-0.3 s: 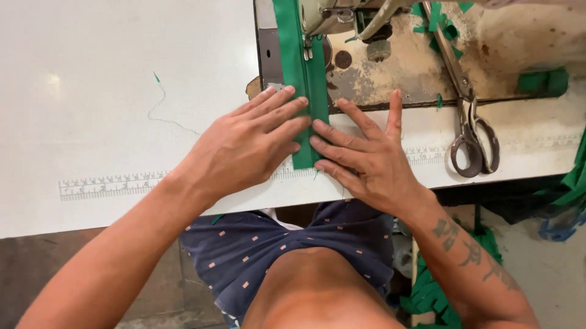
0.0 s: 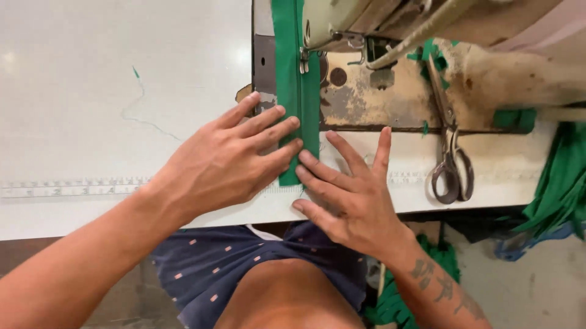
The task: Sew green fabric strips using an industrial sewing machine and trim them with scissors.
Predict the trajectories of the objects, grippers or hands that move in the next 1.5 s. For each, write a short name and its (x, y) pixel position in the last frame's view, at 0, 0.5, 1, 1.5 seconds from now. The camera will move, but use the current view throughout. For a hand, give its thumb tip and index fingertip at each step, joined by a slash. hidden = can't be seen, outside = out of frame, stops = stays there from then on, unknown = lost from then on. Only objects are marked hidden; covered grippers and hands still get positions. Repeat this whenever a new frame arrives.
green fabric strip: (297, 93) (292, 80) (284, 73) (284, 81)
left hand: (283, 171)/(299, 143) (287, 151)/(295, 129) (273, 156)/(289, 135) (287, 159)/(288, 139)
right hand: (292, 204)/(293, 169) (300, 182)/(295, 157) (286, 175)/(287, 145) (295, 176)/(294, 146)

